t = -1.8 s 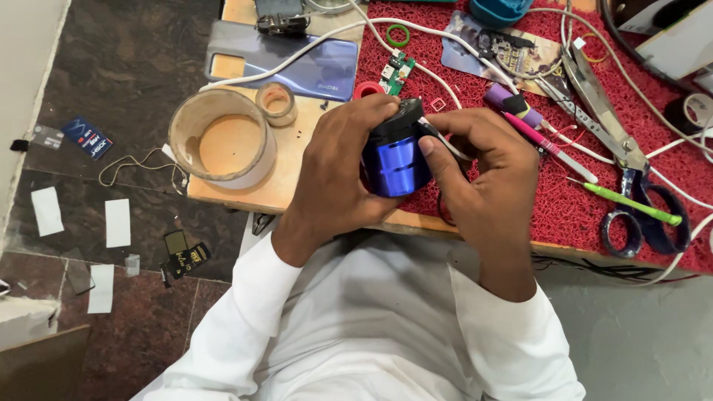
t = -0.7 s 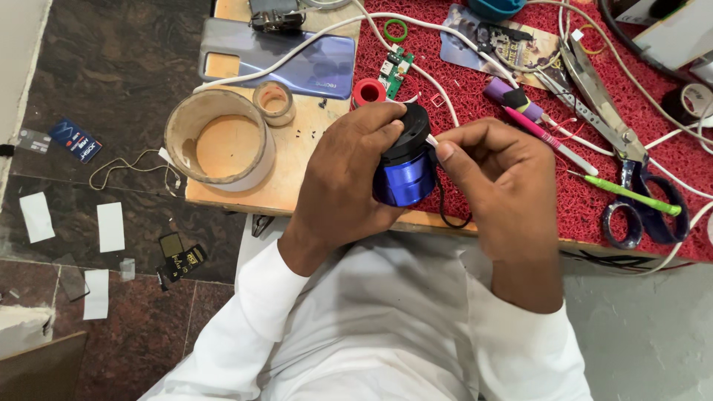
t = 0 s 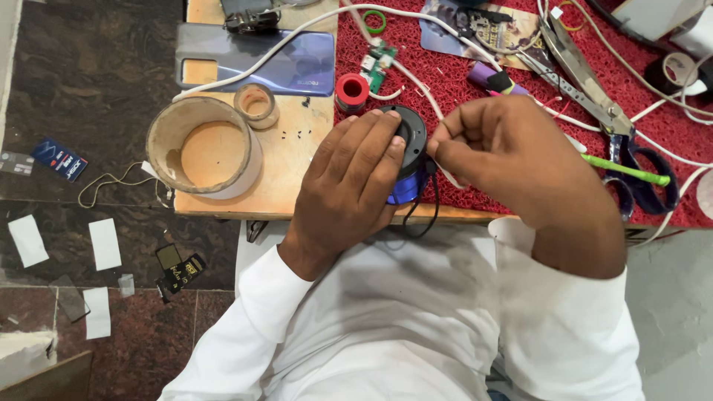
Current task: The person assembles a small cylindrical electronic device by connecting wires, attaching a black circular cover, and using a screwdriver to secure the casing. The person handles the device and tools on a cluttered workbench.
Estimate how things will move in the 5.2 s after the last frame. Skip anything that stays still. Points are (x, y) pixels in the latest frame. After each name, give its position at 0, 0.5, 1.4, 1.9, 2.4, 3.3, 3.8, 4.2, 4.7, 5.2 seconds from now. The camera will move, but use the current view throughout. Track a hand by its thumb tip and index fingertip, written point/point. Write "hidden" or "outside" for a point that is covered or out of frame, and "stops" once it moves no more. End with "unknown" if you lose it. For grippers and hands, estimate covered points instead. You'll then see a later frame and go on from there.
blue cylindrical speaker with black cover: (408, 158) (407, 158) (393, 157) (391, 158) (392, 158) (389, 157) (393, 162) (391, 159) stops
left hand: (388, 171)/(397, 137) (387, 167)/(395, 141) (382, 166)/(379, 140) (402, 174)/(378, 136) (400, 172)/(378, 134) (395, 175)/(380, 124) (407, 174)/(396, 132) (408, 174)/(390, 133) stops
right hand: (430, 148)/(431, 161) (434, 148)/(436, 170) (420, 171)/(422, 155) (421, 162)/(423, 141) (414, 154)/(418, 113) (410, 155)/(417, 130) (412, 153)/(421, 148) (408, 168)/(415, 153) (413, 156)/(418, 147) (407, 158)/(408, 146)

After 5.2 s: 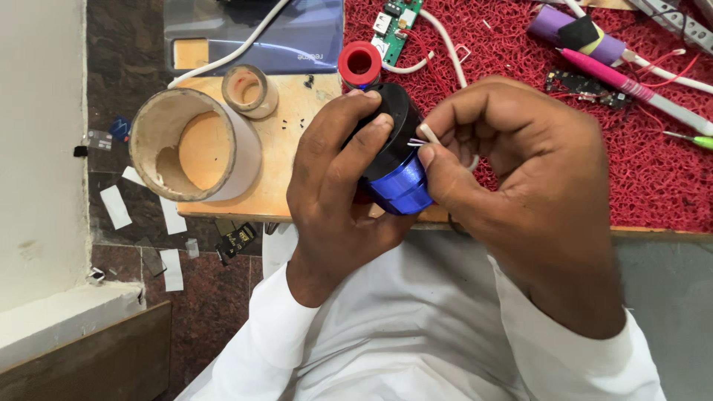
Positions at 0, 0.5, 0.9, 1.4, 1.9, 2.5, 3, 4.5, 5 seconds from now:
blue cylindrical speaker with black cover: (396, 154) (400, 159) (390, 165) (400, 165) (404, 170) (378, 160) (373, 156) (377, 158) (362, 161)
white cable with exposed wires: (455, 56) (464, 56) (472, 50) (461, 66) (469, 69) (454, 69) (453, 64) (459, 57) (445, 50)
left hand: (425, 169)/(384, 120) (424, 176)/(389, 124) (417, 166)/(385, 123) (422, 174)/(400, 130) (412, 170)/(401, 134) (407, 173)/(357, 120) (402, 171)/(355, 117) (408, 163)/(360, 106) (399, 165)/(335, 115)
right hand: (422, 155)/(423, 138) (424, 166)/(432, 153) (410, 171)/(412, 151) (420, 184)/(430, 160) (417, 171)/(426, 158) (401, 175)/(416, 158) (398, 170)/(406, 146) (396, 156)/(400, 140) (376, 154)/(387, 150)

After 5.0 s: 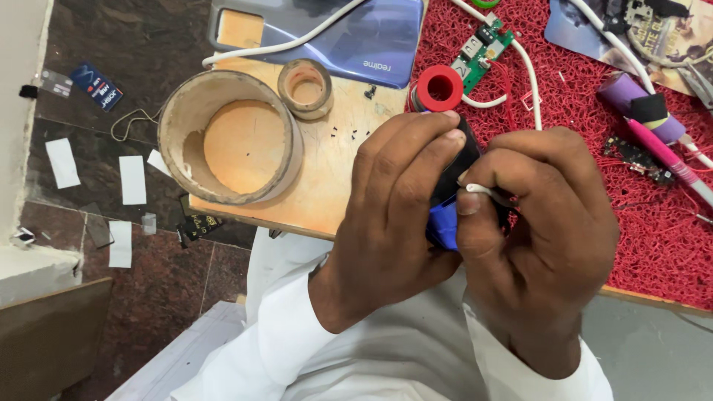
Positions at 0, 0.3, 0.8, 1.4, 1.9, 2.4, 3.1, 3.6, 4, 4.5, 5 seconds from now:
blue cylindrical speaker with black cover: (450, 189) (442, 195) (460, 181) (483, 161) (461, 175) (456, 175) (490, 187) (491, 203) (479, 206) (482, 200) (478, 198)
white cable with exposed wires: (534, 87) (541, 79) (543, 112) (547, 127) (527, 106) (532, 91) (561, 130) stops
metal tweezers: (700, 87) (700, 87) (700, 87) (700, 87) (700, 87) (700, 87) (700, 87) (650, 117) (605, 145) (538, 187) (519, 202)
left hand: (478, 198)/(446, 140) (466, 203)/(437, 139) (472, 207)/(441, 138) (481, 203)/(455, 124) (488, 203)/(450, 113) (483, 191)/(439, 108) (496, 213)/(469, 123) (499, 213)/(476, 126) (482, 224)/(462, 143) (485, 230)/(464, 139) (487, 224)/(461, 139)
right hand: (464, 184)/(477, 184) (457, 186)/(470, 182) (457, 207)/(471, 198) (446, 213)/(457, 197) (499, 173)/(520, 137) (495, 170)/(522, 125) outside outside outside (559, 195)/(561, 159) (532, 218)/(544, 197)

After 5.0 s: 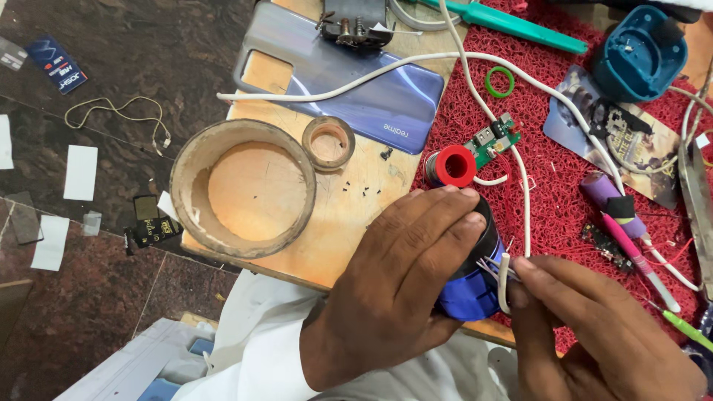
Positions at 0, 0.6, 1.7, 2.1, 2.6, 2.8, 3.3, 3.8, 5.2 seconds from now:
blue cylindrical speaker with black cover: (475, 267) (469, 266) (467, 265) (475, 266) (467, 269) (470, 267) (484, 264) (499, 257) (464, 266)
white cable with exposed wires: (526, 192) (526, 192) (526, 192) (526, 192) (519, 192) (528, 193) (563, 189) (555, 198) (557, 172)
metal tweezers: (504, 271) (489, 270) (486, 272) (489, 290) (494, 314) (496, 324) (496, 290) (478, 297) (543, 324)
left hand: (472, 286)/(472, 218) (473, 279)/(466, 214) (470, 289)/(465, 215) (474, 282)/(472, 217) (468, 274)/(465, 218) (469, 275)/(467, 221) (481, 297)/(469, 225) (482, 282)/(484, 221) (478, 279)/(463, 207)
right hand: (508, 282)/(524, 268) (495, 285)/(507, 273) (500, 289)/(510, 277) (477, 299)/(516, 270) (482, 278)/(499, 266) (480, 289)/(493, 271) (463, 338)/(458, 299) (439, 334)/(432, 303) (467, 278)/(482, 246)

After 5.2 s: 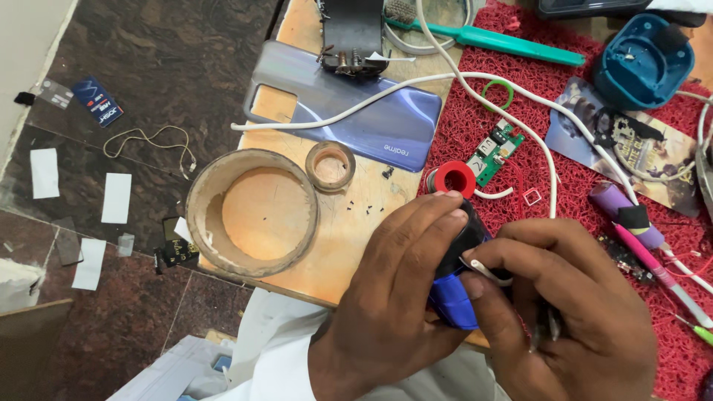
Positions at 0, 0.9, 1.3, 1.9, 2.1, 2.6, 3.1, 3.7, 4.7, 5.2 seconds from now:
blue cylindrical speaker with black cover: (459, 273) (474, 272) (483, 269) (478, 276) (482, 277) (483, 278) (484, 277) (481, 274) (469, 273) (472, 271)
white cable with exposed wires: (554, 178) (564, 192) (570, 202) (563, 206) stops
metal tweezers: (537, 330) hidden hidden (495, 292) (481, 303) (463, 306) (456, 309) (449, 304) (453, 285) (439, 286)
left hand: (478, 287)/(451, 215) (468, 293)/(456, 230) (475, 302)/(464, 234) (485, 306)/(469, 233) (480, 306)/(469, 235) (484, 305)/(468, 237) (479, 296)/(471, 236) (479, 295)/(468, 234) (470, 296)/(458, 231) (466, 289)/(457, 229)
right hand: (470, 287)/(482, 254) (463, 316)/(460, 293) (454, 327)/(461, 307) (523, 319)/(524, 284) (489, 325)/(506, 298) (479, 334)/(485, 306) (467, 345)/(468, 320) (462, 341)/(456, 314) (468, 335)/(466, 296) (466, 328)/(459, 298)

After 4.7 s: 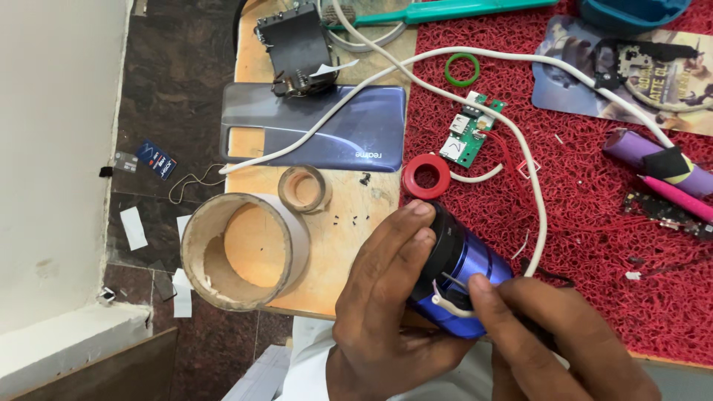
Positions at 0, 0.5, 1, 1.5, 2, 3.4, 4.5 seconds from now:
blue cylindrical speaker with black cover: (461, 272) (464, 270) (461, 272) (461, 270) (463, 275) (459, 283) (446, 337)
metal tweezers: (459, 284) (447, 285) (441, 291) (440, 297) (451, 298) (569, 236) (664, 241)
left hand: (482, 293)/(421, 233) (474, 287)/(421, 231) (472, 284)/(422, 232) (474, 292)/(425, 236) (480, 304)/(424, 238) (485, 303)/(418, 245) (454, 393)/(394, 320)
right hand: (500, 333)/(478, 293) (501, 324)/(473, 296) (499, 340)/(463, 298) (491, 339)/(462, 302) (498, 342)/(474, 300) (575, 262)/(573, 230) outside/(463, 347)

